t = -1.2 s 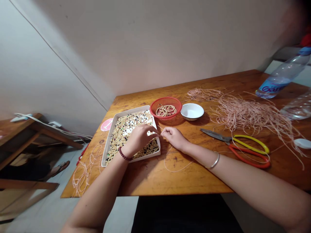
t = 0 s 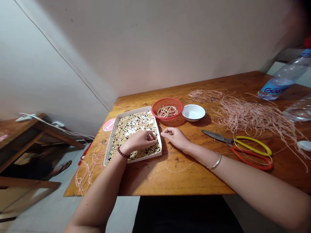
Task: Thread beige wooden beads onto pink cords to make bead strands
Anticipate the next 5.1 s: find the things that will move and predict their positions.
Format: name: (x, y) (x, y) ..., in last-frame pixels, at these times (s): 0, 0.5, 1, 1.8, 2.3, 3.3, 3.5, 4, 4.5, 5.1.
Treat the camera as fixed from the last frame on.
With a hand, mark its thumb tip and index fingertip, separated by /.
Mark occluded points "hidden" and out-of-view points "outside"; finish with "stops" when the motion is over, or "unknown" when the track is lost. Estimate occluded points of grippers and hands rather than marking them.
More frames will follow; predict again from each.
left hand: (157, 142)/(155, 141) (155, 137)/(155, 137) (159, 138)/(158, 138) (155, 134)/(158, 134) (160, 136)/(161, 135) (161, 137)/(161, 136) (161, 137)/(161, 136) (162, 135)/(162, 135) (161, 136)/(161, 136) (160, 136)/(160, 137)

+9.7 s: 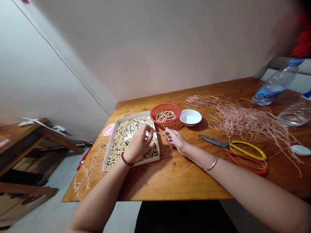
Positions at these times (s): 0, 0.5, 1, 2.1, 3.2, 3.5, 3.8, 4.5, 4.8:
left hand: (152, 132)/(154, 132) (151, 129)/(150, 132) (156, 135)/(157, 133) (156, 138)/(159, 138) (155, 138)/(158, 139) (155, 138)/(157, 139) (154, 138)/(157, 136) (152, 138)/(155, 134) (153, 137)/(155, 134)
right hand: (165, 128)/(165, 134) (161, 130)/(166, 136) (159, 132)/(165, 138) (163, 129)/(162, 132) (163, 131)/(159, 134) (163, 131)/(160, 134) (164, 130)/(162, 134) (170, 127)/(171, 132) (171, 127)/(174, 131)

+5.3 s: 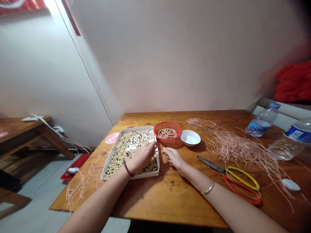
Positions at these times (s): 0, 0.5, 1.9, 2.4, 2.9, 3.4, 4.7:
left hand: (153, 149)/(156, 147) (154, 145)/(155, 146) (152, 137)/(152, 140) (153, 139)/(153, 140) (151, 135)/(149, 138) (151, 136)/(151, 137) (154, 140)/(153, 142)
right hand: (162, 147)/(165, 153) (165, 146)/(166, 153) (162, 151)/(162, 153) (164, 151)/(168, 155) (163, 149)/(161, 155) (160, 155)/(157, 153) (171, 142)/(168, 144)

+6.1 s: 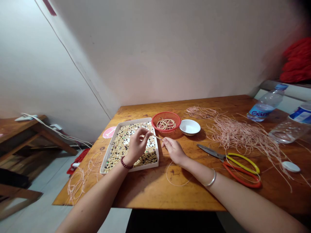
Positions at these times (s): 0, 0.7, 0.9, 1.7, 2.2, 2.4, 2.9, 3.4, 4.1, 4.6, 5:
left hand: (152, 133)/(150, 135) (150, 133)/(149, 134) (149, 133)/(149, 134) (149, 132)/(148, 134) (148, 132)/(148, 133) (147, 131)/(147, 133) (146, 131)/(146, 133) (150, 134)/(150, 135) (150, 133)/(150, 134) (148, 131)/(148, 132) (158, 141)/(159, 142)
right hand: (164, 139)/(163, 148) (164, 139)/(166, 147) (164, 140)/(165, 143) (160, 140)/(163, 144) (160, 140)/(161, 142) (163, 138)/(165, 144) (163, 139)/(164, 144) (166, 133)/(155, 147) (165, 134)/(156, 146) (165, 135)/(159, 146) (159, 140)/(155, 147)

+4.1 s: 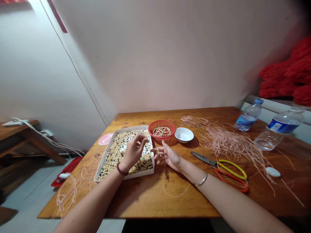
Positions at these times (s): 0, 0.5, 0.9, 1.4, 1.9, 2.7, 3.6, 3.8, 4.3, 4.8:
pink cord with beige wooden beads: (164, 172) (163, 172) (163, 171) (160, 171) (160, 171) (168, 168) stops
left hand: (147, 139)/(147, 140) (145, 137)/(146, 139) (155, 147)/(155, 149) (146, 137)/(146, 139) (147, 137)/(147, 139) (138, 132)/(139, 135) (149, 138)/(147, 139) (149, 139)/(147, 140) (152, 145)/(153, 145) (154, 148)/(155, 148)
right hand: (162, 141)/(152, 152) (161, 142)/(155, 152) (156, 147)/(152, 154) (158, 146)/(152, 152) (161, 142)/(153, 151) (160, 143)/(157, 151) (159, 143)/(154, 151) (161, 142)/(153, 152) (159, 143)/(156, 148) (164, 140)/(159, 145)

